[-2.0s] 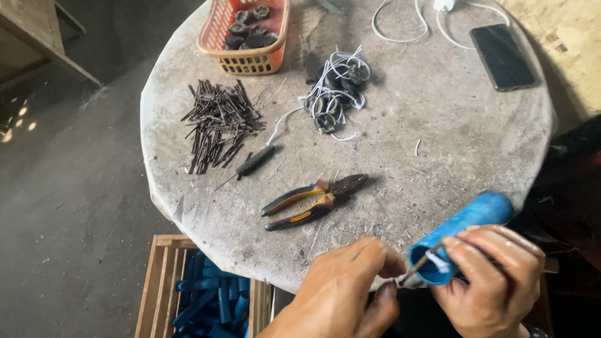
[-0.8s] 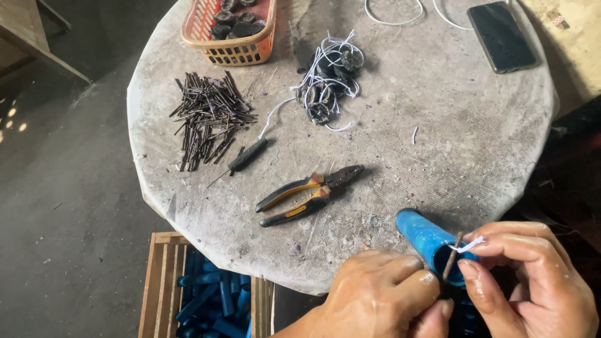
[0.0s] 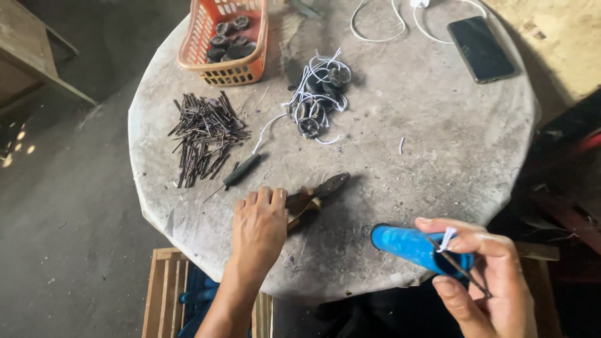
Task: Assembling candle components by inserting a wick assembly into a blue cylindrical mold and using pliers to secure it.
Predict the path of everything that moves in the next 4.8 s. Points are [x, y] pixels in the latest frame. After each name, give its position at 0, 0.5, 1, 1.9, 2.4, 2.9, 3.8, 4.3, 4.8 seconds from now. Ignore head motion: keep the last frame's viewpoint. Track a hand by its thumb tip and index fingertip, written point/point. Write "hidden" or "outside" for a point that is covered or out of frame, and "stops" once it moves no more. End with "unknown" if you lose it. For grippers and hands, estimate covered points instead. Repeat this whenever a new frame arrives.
pliers with black and yellow handles: [305, 200] [314, 225] [305, 214] [323, 254] [327, 268] [305, 263] [305, 253] [313, 250] [319, 254]
blue cylindrical candle mold: [420, 248] [423, 245] [420, 244] [422, 251] [410, 261] [403, 262] [398, 256] stops
thin metal rod with white wick tied on: [458, 267] [455, 261] [447, 258] [437, 265] [416, 278] [406, 281] [402, 276] [401, 275] [407, 272]
left hand: [283, 208]/[279, 198] [299, 250]/[300, 247] [295, 268]/[311, 206] [302, 283]/[313, 256] [294, 295]/[316, 271] [273, 304]/[291, 265] [270, 299]/[291, 260] [274, 298]/[297, 257] [278, 288]/[296, 254]
right hand: [441, 283]/[453, 254] [443, 275]/[448, 244] [427, 277]/[441, 238] [445, 293]/[447, 250] [415, 306]/[424, 255] [400, 308]/[413, 256] [401, 309]/[406, 247] [404, 307]/[405, 242] [415, 306]/[405, 239]

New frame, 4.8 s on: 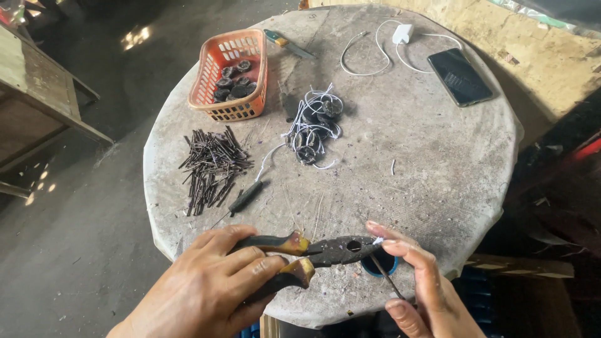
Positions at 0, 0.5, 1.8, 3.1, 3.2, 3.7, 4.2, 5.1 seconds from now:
pliers with black and yellow handles: [302, 256] [316, 264] [315, 287] [301, 261] [298, 235] [295, 218] stops
blue cylindrical candle mold: [379, 260] [391, 266] [388, 270] [410, 252] [412, 253] [413, 256] [401, 262] [400, 264]
thin metal rod with white wick tied on: [386, 274] [388, 279] [376, 287] [410, 263] [411, 258] [416, 273] [406, 279] [413, 278]
left hand: [273, 295]/[288, 263] [284, 304]/[294, 230] [310, 317]/[299, 272] [296, 291]/[313, 282] [290, 265]/[293, 257] [333, 262]/[325, 243] [389, 310]/[377, 318] [399, 302]/[391, 318]
right hand: [393, 304]/[384, 245] [386, 321]/[371, 229] [366, 310]/[365, 249] [397, 299]/[413, 227] [401, 288]/[429, 211] [409, 287]/[402, 247] [380, 311]/[390, 257] [389, 305]/[395, 263]

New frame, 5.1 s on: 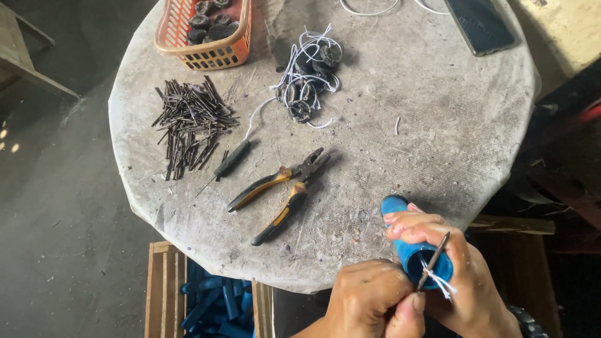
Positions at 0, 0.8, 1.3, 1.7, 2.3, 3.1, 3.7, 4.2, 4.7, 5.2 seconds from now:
pliers with black and yellow handles: [287, 184] [287, 184] [287, 184] [287, 184] [287, 184] [282, 188] [254, 166] [98, 202] [286, 233] [300, 240]
blue cylindrical candle mold: [415, 244] [470, 231] [471, 228] [446, 227] [382, 244] [420, 228] [421, 226] [418, 216] [420, 210] [412, 215]
thin metal rod with white wick tied on: [432, 262] hidden hidden hidden hidden [368, 222] [377, 225] [379, 227] stops
left hand: [420, 295]/[404, 306] [357, 272]/[357, 249] [384, 278]/[369, 220] [387, 283]/[368, 226] [397, 285]/[367, 227] [299, 224]/[283, 211] [230, 219]/[243, 197] [81, 293]/[124, 259] [287, 284]/[309, 265] [307, 282]/[295, 264]
right hand: [402, 291]/[409, 242] [491, 247]/[513, 214] [538, 225]/[522, 194] [453, 239]/[423, 208] [400, 281]/[397, 218] [426, 258]/[439, 200] [426, 255]/[431, 206] [417, 236]/[425, 189] [419, 217]/[425, 180] [394, 228]/[402, 182]

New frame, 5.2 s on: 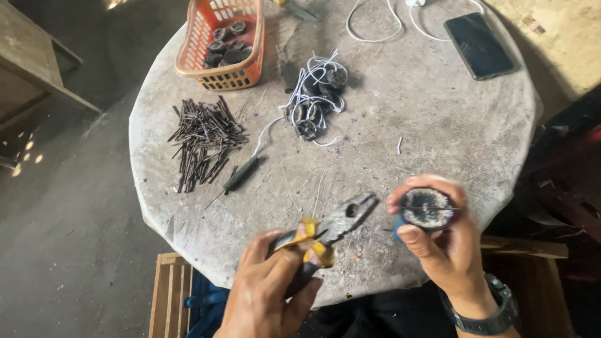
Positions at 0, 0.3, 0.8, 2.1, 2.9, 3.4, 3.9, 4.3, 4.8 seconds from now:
pliers with black and yellow handles: [312, 244] [315, 258] [321, 243] [313, 253] [323, 246] [294, 237] [319, 243] [315, 242] [322, 237]
blue cylindrical candle mold: [419, 218] [434, 214] [442, 227] [432, 228] [381, 277] [409, 214] [411, 215] stops
thin metal rod with white wick tied on: [389, 230] hidden hidden hidden hidden [383, 246] [386, 244] [387, 241] hidden
left hand: [319, 278]/[307, 262] [326, 284]/[306, 259] [323, 272]/[305, 255] [320, 277]/[304, 263] [321, 264]/[305, 259] [301, 263]/[286, 246] [322, 261]/[305, 259] [317, 261]/[301, 254] [314, 256]/[304, 249]
right hand: [401, 230]/[409, 188] [368, 208]/[393, 165] [371, 204]/[388, 177] [398, 238]/[410, 200] [347, 278]/[361, 247] [411, 218]/[407, 175] [392, 218]/[412, 184] [388, 219]/[412, 185] [394, 215]/[417, 184]

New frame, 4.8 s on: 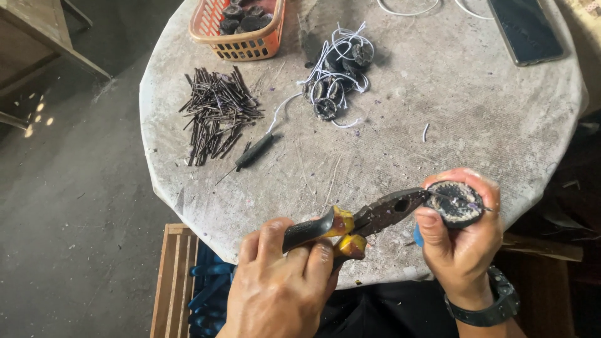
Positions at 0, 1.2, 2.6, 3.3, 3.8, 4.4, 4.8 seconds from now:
pliers with black and yellow handles: [345, 235] [313, 220] [259, 168] [372, 256] [342, 264] [337, 230] [350, 236]
blue cylindrical candle mold: [446, 213] [443, 219] [464, 209] [456, 228] [479, 206] [505, 205] [493, 202]
thin metal rod with white wick tied on: hidden hidden hidden hidden [458, 254] [471, 250] [482, 247]
left hand: [333, 253]/[322, 244] [323, 253]/[299, 251] [280, 192]/[266, 192] [375, 265]/[361, 239] [359, 300]/[339, 267] [349, 260]/[334, 253] [362, 267]/[345, 257]
right hand: [424, 215]/[451, 183] [415, 199]/[445, 164] [428, 204]/[456, 171] [414, 223]/[454, 186] [472, 179]/[484, 133] [510, 188]/[522, 139] [542, 194]/[498, 156]

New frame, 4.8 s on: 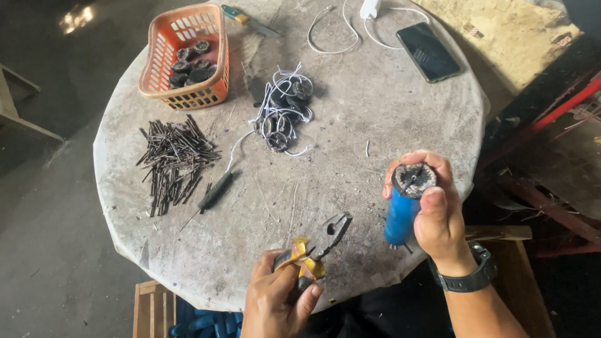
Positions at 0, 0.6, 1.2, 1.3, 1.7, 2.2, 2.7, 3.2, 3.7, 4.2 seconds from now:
pliers with black and yellow handles: [306, 259] [317, 261] [319, 274] [314, 282] [304, 290] [304, 265] [314, 251] [301, 246] [272, 260] [312, 255]
blue cylindrical candle mold: [406, 206] [408, 199] [394, 239] [393, 250] [396, 269] [395, 259] [393, 257] [392, 250] [390, 262] [389, 284]
thin metal rod with white wick tied on: [405, 246] [399, 245] [395, 308] [396, 321] outside [404, 333] hidden hidden hidden hidden
left hand: [319, 286]/[306, 280] [327, 289]/[316, 276] [334, 309]/[320, 284] [334, 298]/[317, 281] [324, 310]/[308, 283] [324, 293]/[305, 274] [326, 270]/[308, 259] [312, 262]/[295, 259] [290, 290]/[285, 270] [321, 296]/[333, 281]
right hand: [433, 193]/[404, 167] [441, 183]/[413, 152] [420, 182]/[374, 161] [422, 189]/[368, 169] [423, 205]/[362, 185] [419, 209]/[371, 185] [379, 232]/[375, 180] [362, 240]/[370, 189] [373, 251]/[368, 200] [421, 226]/[360, 207]

